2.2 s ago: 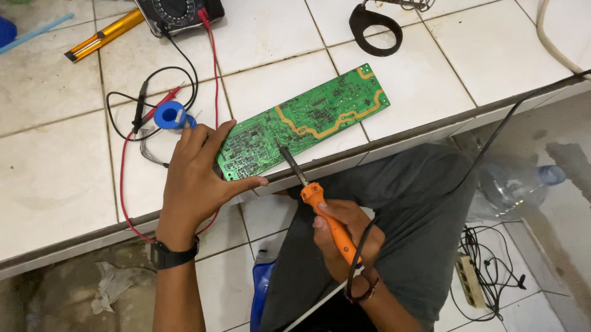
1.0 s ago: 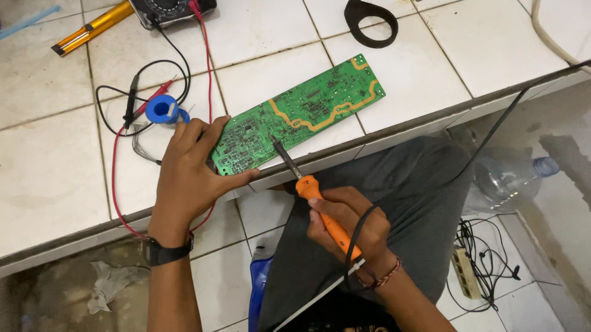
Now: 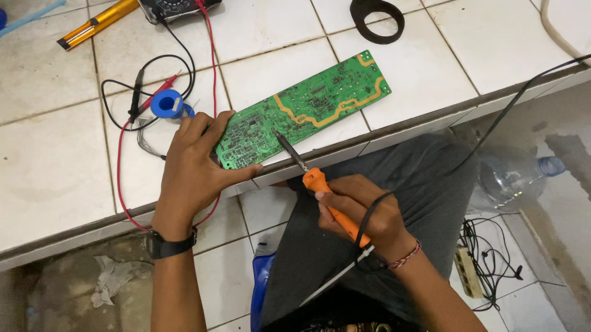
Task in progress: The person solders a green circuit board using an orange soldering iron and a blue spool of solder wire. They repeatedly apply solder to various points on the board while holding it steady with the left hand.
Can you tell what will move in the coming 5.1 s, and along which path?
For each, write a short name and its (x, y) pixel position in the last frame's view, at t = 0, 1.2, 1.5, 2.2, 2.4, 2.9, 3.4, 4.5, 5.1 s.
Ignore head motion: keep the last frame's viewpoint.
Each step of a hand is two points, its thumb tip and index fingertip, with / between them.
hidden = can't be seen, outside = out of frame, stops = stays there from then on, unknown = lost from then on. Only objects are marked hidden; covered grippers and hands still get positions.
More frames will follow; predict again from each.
orange soldering iron: (319, 186) (344, 164) (344, 159) (346, 151) (347, 149) (352, 139) (352, 132) (351, 139) (330, 169)
right hand: (321, 204)/(319, 196) (354, 174)/(351, 164) (351, 167)/(353, 160) (354, 158)/(356, 151) (357, 158)/(359, 151) (365, 140)/(370, 140) (363, 129)/(368, 133) (362, 137)/(365, 141) (336, 177)/(340, 174)

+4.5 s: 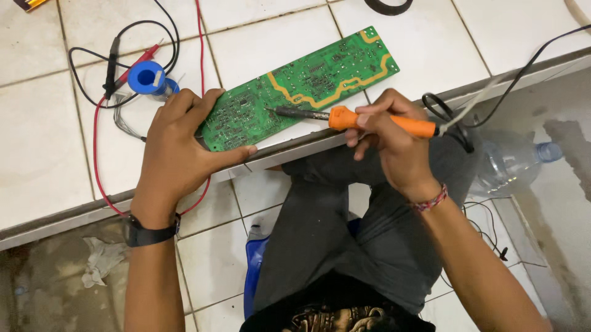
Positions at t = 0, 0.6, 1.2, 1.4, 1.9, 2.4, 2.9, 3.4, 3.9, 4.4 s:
green circuit board: (296, 90) (292, 95) (296, 102) (296, 102) (298, 102) (300, 102) stops
orange soldering iron: (349, 119) (325, 151) (351, 107) (350, 97) (356, 92) (354, 121) (349, 128) (350, 131) (350, 133) (362, 118)
blue spool of solder wire: (150, 80) (150, 80) (150, 80) (150, 80) (150, 80) (150, 80) (153, 85) (151, 89) (206, 122) (243, 149)
left hand: (252, 151)/(221, 95) (253, 155)/(219, 98) (248, 157)/(226, 94) (248, 157)/(226, 94) (247, 159)/(226, 96) (249, 159)/(226, 96) (154, 117)/(143, 75) (167, 98)/(142, 69) (234, 121)/(214, 97) (280, 139)/(247, 124)
right hand: (361, 116)/(364, 121) (332, 160)/(336, 157) (362, 114)/(362, 105) (363, 103)/(358, 95) (365, 95)/(365, 86) (364, 127)/(364, 119) (359, 141)/(357, 130) (359, 143)/(356, 132) (360, 146)/(358, 135) (322, 182)/(365, 158)

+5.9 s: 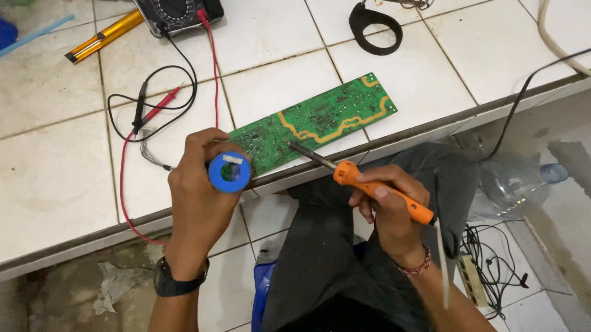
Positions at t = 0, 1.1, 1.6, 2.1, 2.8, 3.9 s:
orange soldering iron: (352, 177) (345, 162) (343, 163) (343, 163) (344, 165) (336, 181)
blue spool of solder wire: (230, 172) (242, 163) (246, 161) (174, 144) (162, 145) (156, 163)
left hand: (245, 162)/(223, 140) (246, 162)/(240, 134) (245, 165)/(245, 132) (193, 132)/(168, 122) (190, 133)/(166, 129) (183, 150)/(161, 141)
right hand: (377, 187)/(359, 181) (365, 168)/(349, 166) (364, 172)/(346, 168) (360, 172)/(344, 171) (363, 179)/(350, 174) (351, 195)/(336, 190)

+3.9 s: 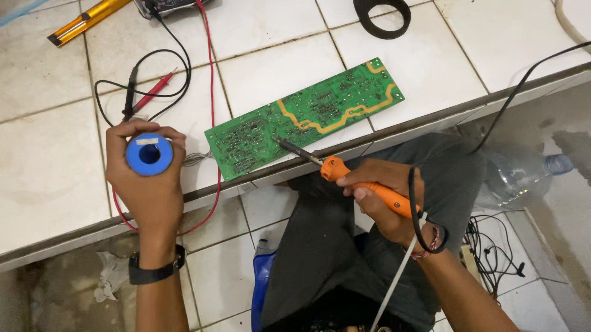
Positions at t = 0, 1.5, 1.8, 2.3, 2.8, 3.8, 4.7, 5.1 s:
blue spool of solder wire: (150, 154) (246, 151) (218, 146) (154, 130) (146, 136) (160, 140) (179, 146) (175, 145)
left hand: (177, 140)/(153, 131) (255, 156)/(251, 128) (237, 140)/(222, 120) (179, 122)/(161, 116) (179, 133)/(150, 116) (194, 134)/(167, 119) (211, 141)/(185, 124) (207, 139)/(182, 124)

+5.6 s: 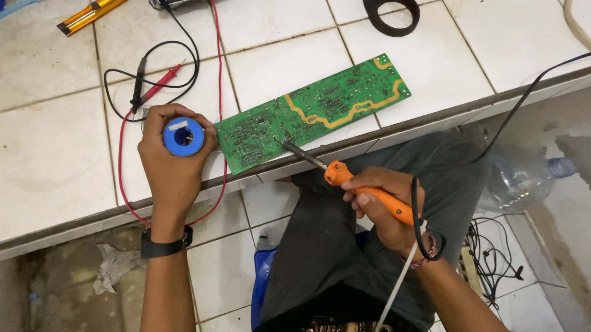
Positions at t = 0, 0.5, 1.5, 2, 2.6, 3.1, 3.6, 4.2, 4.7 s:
green circuit board: (312, 113) (312, 113) (311, 112) (311, 113) (303, 116) (303, 116) (302, 117) (304, 115) (297, 114)
orange soldering iron: (344, 177) (343, 178) (343, 188) (336, 191) (332, 190) (314, 176) (315, 170) (335, 171) (376, 154)
blue spool of solder wire: (184, 136) (187, 138) (185, 138) (186, 130) (178, 135) (178, 134) (176, 134) (177, 133) (123, 130)
left hand: (214, 132)/(192, 116) (217, 132)/(197, 118) (215, 130)/(196, 118) (224, 122)/(198, 118) (223, 127)/(197, 114) (224, 129)/(197, 115) (222, 126)/(197, 116) (216, 126)/(194, 117) (169, 112)/(144, 116)
right hand: (361, 193)/(345, 187) (360, 196)/(344, 190) (361, 208)/(364, 189) (353, 203)/(355, 196) (345, 204)/(350, 191) (325, 192)/(330, 175) (323, 184)/(329, 168) (345, 181)/(349, 170) (394, 168)/(396, 160)

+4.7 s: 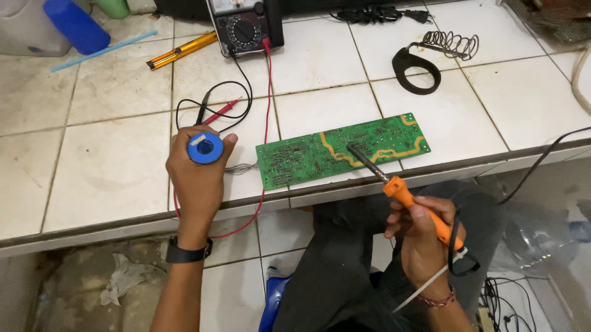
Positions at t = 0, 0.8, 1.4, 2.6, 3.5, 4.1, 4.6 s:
green circuit board: (343, 151) (343, 151) (343, 151) (354, 144) stops
orange soldering iron: (401, 194) (424, 154) (394, 184) (351, 199) (342, 194) stops
blue spool of solder wire: (205, 148) (193, 133) (216, 150) (216, 150) (216, 150) (227, 153) (238, 160)
left hand: (231, 137)/(212, 139) (219, 122)/(190, 136) (228, 166)/(215, 120) (300, 202)/(277, 156) (295, 198)/(275, 151) (241, 160)/(227, 148) (253, 175)/(247, 161)
right hand: (418, 207)/(420, 201) (448, 172)/(450, 167) (412, 202)/(416, 196) (358, 207)/(366, 202) (351, 202)/(350, 197) (345, 210)/(347, 204) (345, 207)/(350, 199)

